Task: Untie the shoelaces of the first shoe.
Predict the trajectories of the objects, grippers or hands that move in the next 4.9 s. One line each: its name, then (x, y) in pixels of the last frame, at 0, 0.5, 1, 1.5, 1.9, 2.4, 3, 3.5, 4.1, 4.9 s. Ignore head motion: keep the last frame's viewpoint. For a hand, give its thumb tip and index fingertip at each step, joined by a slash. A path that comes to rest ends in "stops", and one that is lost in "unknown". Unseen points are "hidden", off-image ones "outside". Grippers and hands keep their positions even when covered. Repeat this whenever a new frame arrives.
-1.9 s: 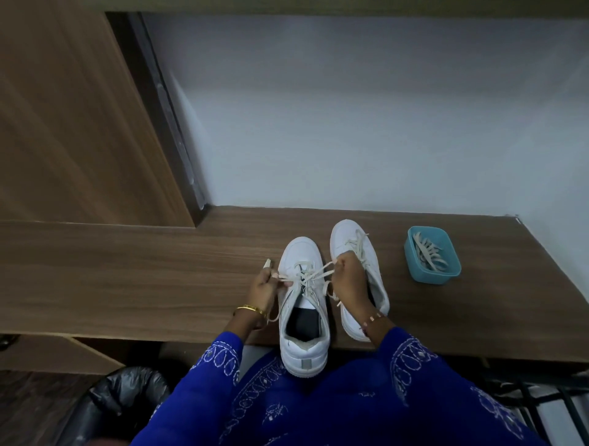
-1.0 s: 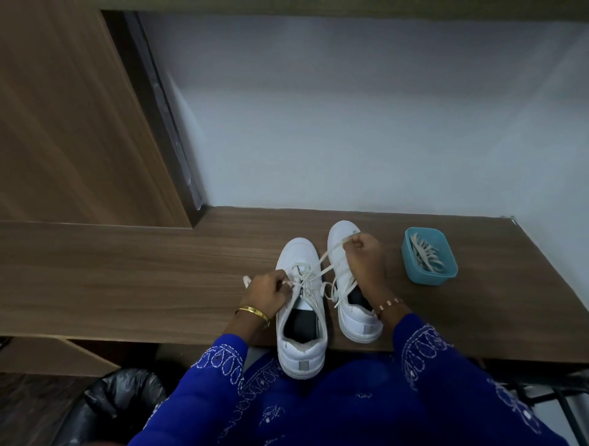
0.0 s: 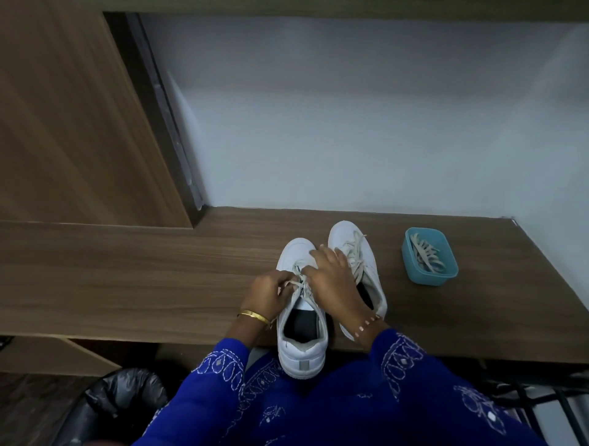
left hand: (292, 282)/(294, 276) (271, 279)/(274, 283) (288, 279)/(289, 273) (278, 277)/(282, 282) (280, 281)/(286, 276) (290, 286)/(292, 284) (288, 284)/(291, 286) (270, 280)/(275, 277) (286, 284)/(292, 285) (293, 280)/(295, 276)
right hand: (322, 299)/(308, 283) (319, 291)/(309, 287) (316, 277)/(293, 272) (323, 273)/(315, 267) (335, 275)/(321, 254) (328, 259)/(319, 261) (313, 285)/(311, 286) (322, 264)/(316, 257) (316, 275)/(310, 278) (315, 272)/(308, 260)

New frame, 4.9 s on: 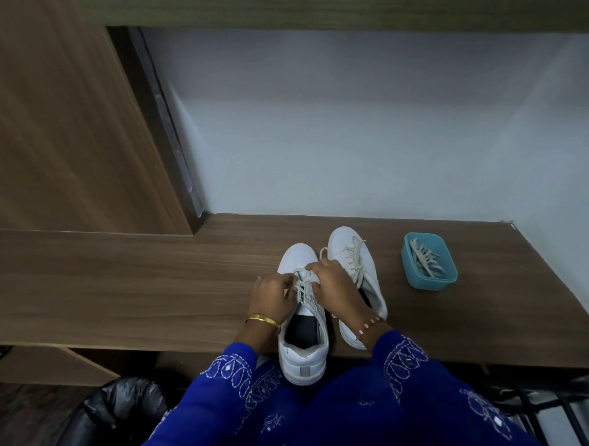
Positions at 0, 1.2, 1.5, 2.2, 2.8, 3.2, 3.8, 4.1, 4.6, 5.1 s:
left hand: (293, 286)/(295, 283) (271, 282)/(276, 283) (265, 286)/(274, 288) (286, 295)/(292, 281) (270, 282)/(279, 285) (270, 289)/(269, 282) (287, 299)/(285, 287) (272, 293)/(279, 291) (287, 279)/(294, 273) (284, 283)/(289, 286)
right hand: (315, 278)/(308, 266) (321, 273)/(327, 281) (321, 263)/(327, 278) (305, 310)/(315, 305) (315, 307)/(328, 310) (321, 307)/(325, 306) (315, 301)/(322, 308) (331, 298)/(332, 304) (316, 272)/(307, 269) (319, 274)/(309, 276)

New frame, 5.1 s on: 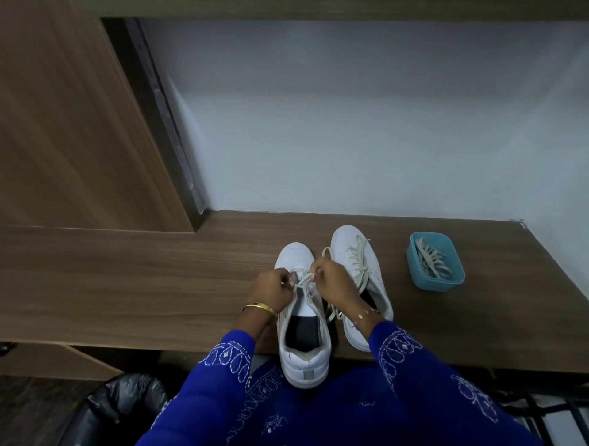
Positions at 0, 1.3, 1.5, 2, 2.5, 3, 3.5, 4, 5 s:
right hand: (322, 275)/(312, 276) (312, 273)/(300, 268) (314, 275)/(311, 280) (325, 282)/(305, 273) (317, 276)/(313, 281) (310, 281)/(313, 290) (334, 258)/(326, 260) (316, 275)/(309, 281) (318, 278)/(306, 275)

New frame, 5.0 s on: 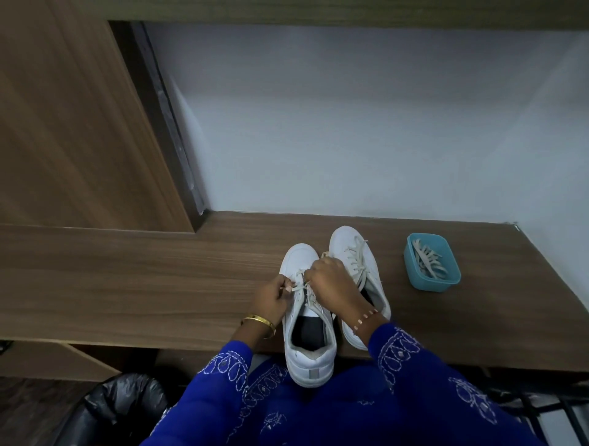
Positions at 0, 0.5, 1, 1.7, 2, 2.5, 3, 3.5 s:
off-white shoelace: (301, 285) (310, 281) (313, 277) (302, 281) (309, 280) (296, 280) (308, 281) (300, 283)
left hand: (286, 288)/(291, 292) (290, 285)/(292, 291) (296, 280)/(301, 277) (269, 284)/(276, 282) (296, 277)/(299, 270) (250, 273)/(257, 276) (291, 279)/(291, 280) (263, 280)/(253, 265)
right hand: (317, 277)/(305, 275) (328, 251)/(322, 253) (312, 301)/(323, 312) (326, 309)/(334, 308) stops

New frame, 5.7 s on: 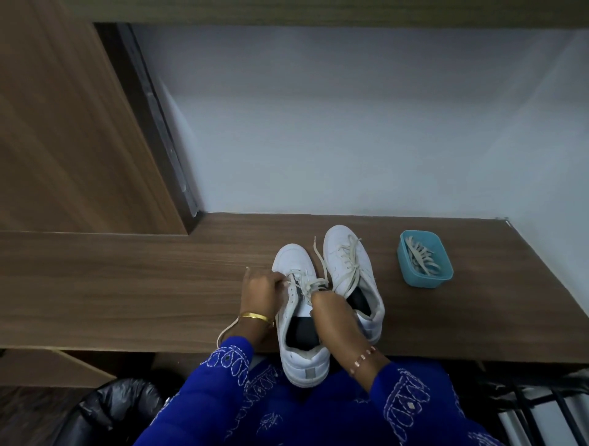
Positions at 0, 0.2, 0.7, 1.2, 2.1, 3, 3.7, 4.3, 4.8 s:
off-white shoelace: (298, 284) (293, 283) (295, 287) (293, 287) (288, 283) (290, 280) (290, 280) (294, 274) (291, 274)
left hand: (283, 289)/(287, 290) (269, 279)/(270, 278) (287, 285)/(288, 282) (283, 283)/(282, 291) (273, 277)/(272, 281) (298, 308)/(281, 289) (279, 297)/(283, 282) (277, 301)/(284, 284) (280, 307)/(282, 284)
right hand: (320, 302)/(315, 304) (320, 303)/(317, 306) (309, 308)/(313, 313) (311, 311)/(320, 314) (314, 304)/(322, 309) (316, 302)/(318, 307) (315, 287)/(317, 282) (315, 280)/(315, 284) (307, 264)/(301, 265)

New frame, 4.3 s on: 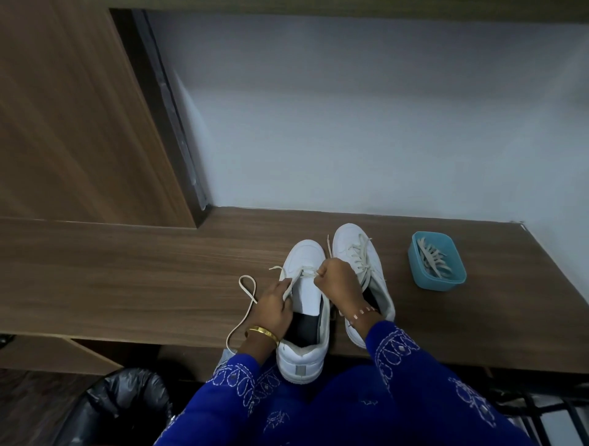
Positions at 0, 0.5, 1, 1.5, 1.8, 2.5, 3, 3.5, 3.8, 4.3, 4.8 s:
off-white shoelace: (305, 273) (301, 272) (308, 273) (310, 239) (313, 210) (288, 263) (287, 262) (302, 238) (310, 209) (306, 230) (298, 246)
left hand: (286, 299)/(293, 282) (289, 305)/(291, 281) (298, 307)/(295, 274) (304, 306)/(296, 274) (305, 307)/(296, 275) (297, 309)/(295, 275) (299, 308)/(295, 276) (303, 308)/(296, 274) (303, 309)/(296, 277) (300, 308)/(295, 275) (299, 307)/(296, 275)
right hand: (325, 279)/(325, 283) (317, 263)/(311, 263) (313, 256)/(312, 259) (305, 197)/(311, 201) (316, 134)/(315, 143) (305, 262)/(324, 274) (309, 261)/(307, 272) (304, 218)/(302, 218) (316, 166)/(317, 159) (312, 219)/(316, 228) (309, 263)/(323, 266)

